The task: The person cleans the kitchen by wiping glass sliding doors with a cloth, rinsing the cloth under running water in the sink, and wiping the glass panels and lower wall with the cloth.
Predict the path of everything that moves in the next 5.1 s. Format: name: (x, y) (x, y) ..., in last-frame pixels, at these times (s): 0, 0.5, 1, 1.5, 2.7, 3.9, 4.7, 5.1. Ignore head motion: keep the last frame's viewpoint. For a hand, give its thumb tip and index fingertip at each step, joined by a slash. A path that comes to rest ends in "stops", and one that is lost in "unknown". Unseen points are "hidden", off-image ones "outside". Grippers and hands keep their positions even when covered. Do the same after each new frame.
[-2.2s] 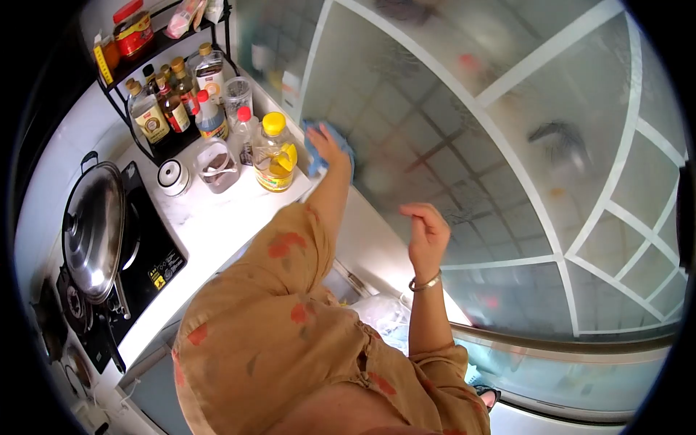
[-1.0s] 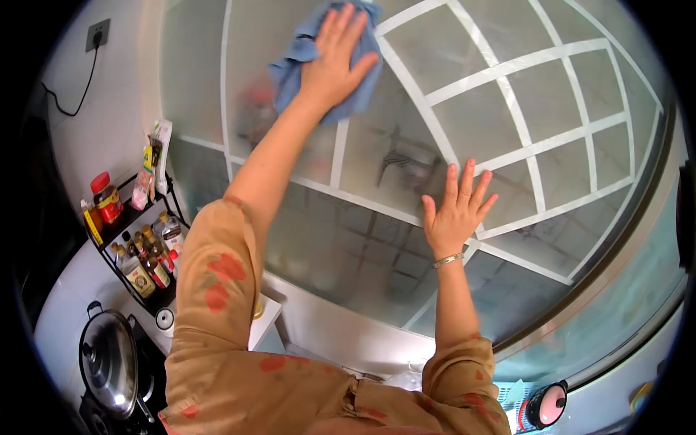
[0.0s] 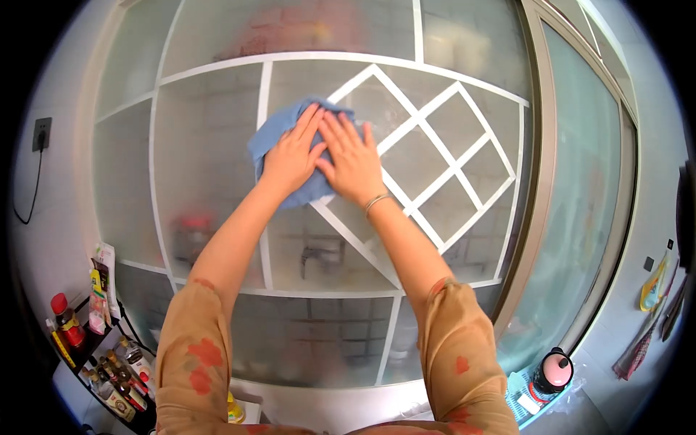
blue cleaning cloth: (299, 150) (469, 243) (477, 174) (461, 311) (416, 325) (434, 329) (398, 379) (443, 365)
left hand: (323, 145)/(321, 111) (478, 254)/(489, 237) (481, 169)/(492, 149) (458, 317)/(467, 308) (414, 336)/(420, 326) (431, 341)/(440, 334) (406, 384)/(414, 374) (447, 369)/(448, 356)
right hand: (319, 161)/(326, 121) (467, 247)/(480, 228) (482, 174)/(501, 151) (450, 321)/(469, 311) (434, 338)/(436, 321) (442, 349)/(442, 338) (403, 375)/(406, 374) (408, 371)/(410, 369)

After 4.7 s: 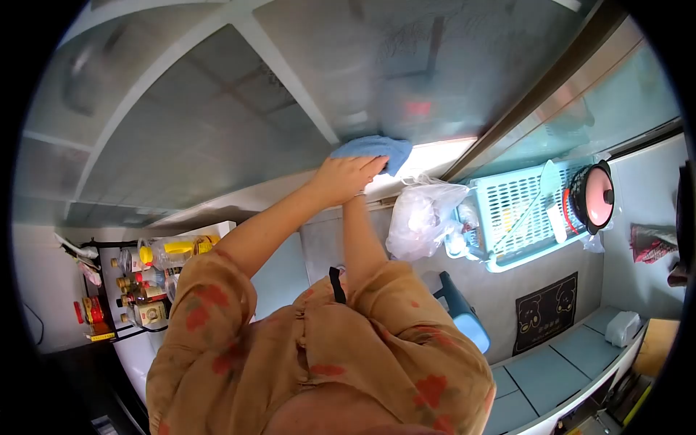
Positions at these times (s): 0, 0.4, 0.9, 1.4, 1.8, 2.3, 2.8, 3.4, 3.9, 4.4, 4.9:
blue cleaning cloth: (373, 153) (447, 138) (278, 167) (282, 174) (328, 153) (172, 197) (203, 166) (271, 113) (84, 180) outside (521, 50)
frosted glass sliding door with bronze frame: (593, 114) (593, 114) (593, 114) (593, 114) (593, 114) (593, 114) (593, 114) (593, 114) (593, 114) (593, 114) (643, 82)
left hand: (377, 172)/(391, 154) (447, 158)/(451, 129) (263, 196)/(249, 185) (286, 177)/(273, 188) (311, 150)/(294, 165) (158, 197)/(160, 193) (216, 157)/(190, 151) (294, 112)/(279, 92) (74, 156)/(59, 170) outside (536, 77)/(578, 49)
right hand: (386, 140)/(393, 136) (393, 134)/(398, 129) (264, 186)/(260, 179) (290, 184)/(284, 181) (314, 166)/(307, 168) (310, 195)/(300, 197) (253, 190)/(243, 194) (256, 170)/(243, 171) (205, 109)/(170, 65) (412, 129)/(419, 97) unknown

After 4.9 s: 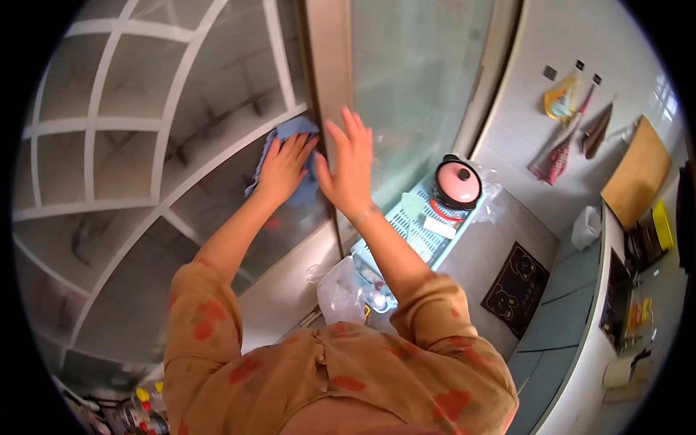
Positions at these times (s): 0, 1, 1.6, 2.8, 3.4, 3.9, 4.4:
frosted glass sliding door with bronze frame: (408, 82) (428, 39) outside (481, 3) (484, 8) (483, 14) (483, 19)
left hand: (306, 166)/(313, 133) (299, 178)/(308, 148) (301, 180)/(310, 149) (298, 181)/(310, 153) (298, 181)/(310, 154) (299, 176)/(309, 152) (299, 176)/(310, 152)
right hand: (321, 152)/(328, 121) (355, 81)/(351, 57) (416, 63)/(426, 36) (434, 57)/(445, 36) (442, 56)/(452, 37) (452, 54)/(457, 36) (457, 52)/(462, 36)

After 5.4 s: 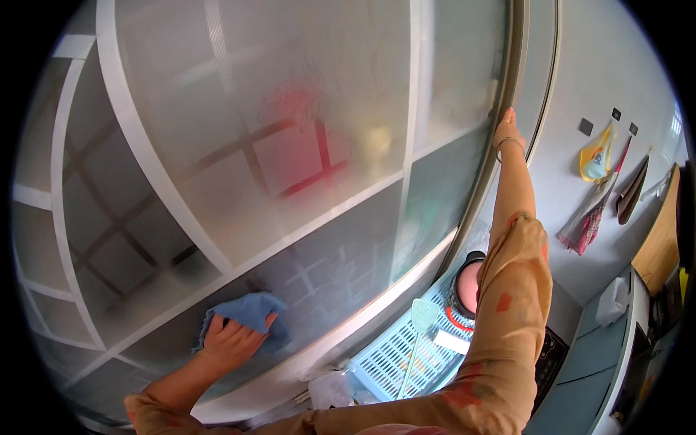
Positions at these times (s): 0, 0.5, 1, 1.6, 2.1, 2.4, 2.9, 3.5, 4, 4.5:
blue cleaning cloth: (245, 324) (259, 328) (253, 343) (219, 369) (219, 366) (221, 365) (237, 379) outside outside (597, 406)
frosted glass sliding door with bronze frame: (533, 87) (493, 227) stops
left hand: (263, 333)/(272, 313) (271, 326)/(278, 301) (263, 341)/(272, 329) (227, 369)/(228, 363) (228, 366)/(228, 360) (229, 364)/(231, 357) (243, 382)/(241, 374) outside outside (608, 394)/(613, 395)
right hand: (504, 126)/(511, 105) (506, 318)/(524, 300) outside outside outside outside outside outside unknown

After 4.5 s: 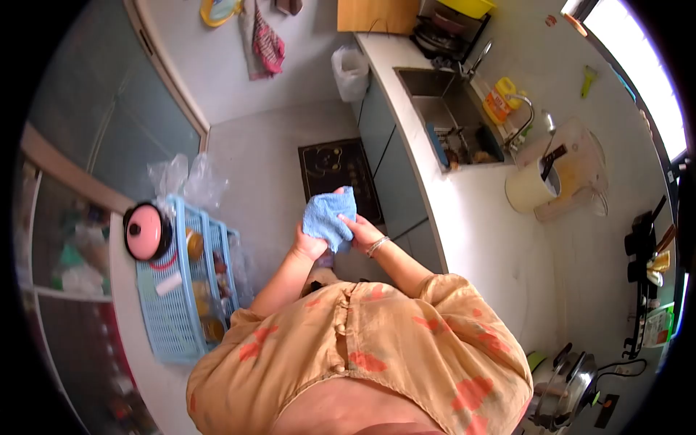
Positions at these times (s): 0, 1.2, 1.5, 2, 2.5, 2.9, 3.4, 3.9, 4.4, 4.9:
blue cleaning cloth: (329, 217) (458, 94) (465, 87) (461, 82) (472, 94) (472, 91) (462, 87) (457, 92) (465, 83) (454, 99)
left hand: (310, 202)/(338, 190) (444, 70)/(444, 70) (460, 67)/(465, 61) (464, 75)/(464, 78) (469, 87)/(472, 90) (467, 81)/(474, 82) (469, 73)/(465, 78) (455, 86)/(454, 89) (465, 67)/(464, 75) (464, 94)/(462, 95)
right hand: (338, 213)/(332, 209) (473, 95)/(466, 90) (479, 88)/(474, 85) (475, 82)/(471, 81) (472, 94)/(470, 96) (474, 94)/(471, 93) (471, 92)/(463, 92) (472, 91)/(471, 94) (465, 82)/(470, 84) (465, 102)/(460, 96)

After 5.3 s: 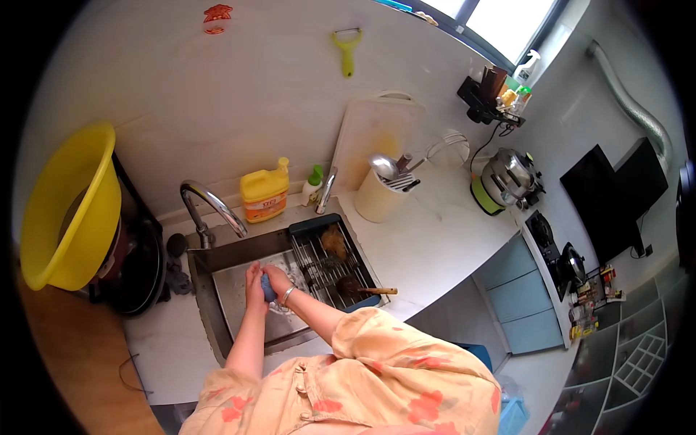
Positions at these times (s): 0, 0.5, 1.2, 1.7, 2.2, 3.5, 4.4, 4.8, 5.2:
blue cleaning cloth: (266, 285) (257, 284) (262, 289) (277, 289) (290, 287) (301, 291) (335, 301) (358, 293) (442, 340)
left hand: (259, 268)/(260, 261) (249, 264)/(238, 253) (244, 266)/(243, 258) (265, 262)/(277, 263) (279, 266)/(290, 267) (260, 284)/(260, 279) (313, 300)/(315, 282) (348, 272)/(357, 275) (449, 311)/(452, 320)
right hand: (266, 260)/(258, 265) (255, 263)/(252, 274) (259, 269)/(247, 277) (268, 264)/(261, 276) (284, 272)/(276, 271) (330, 262)/(339, 261) (332, 285)/(331, 275) (379, 329)/(387, 314) (450, 331)/(450, 322)

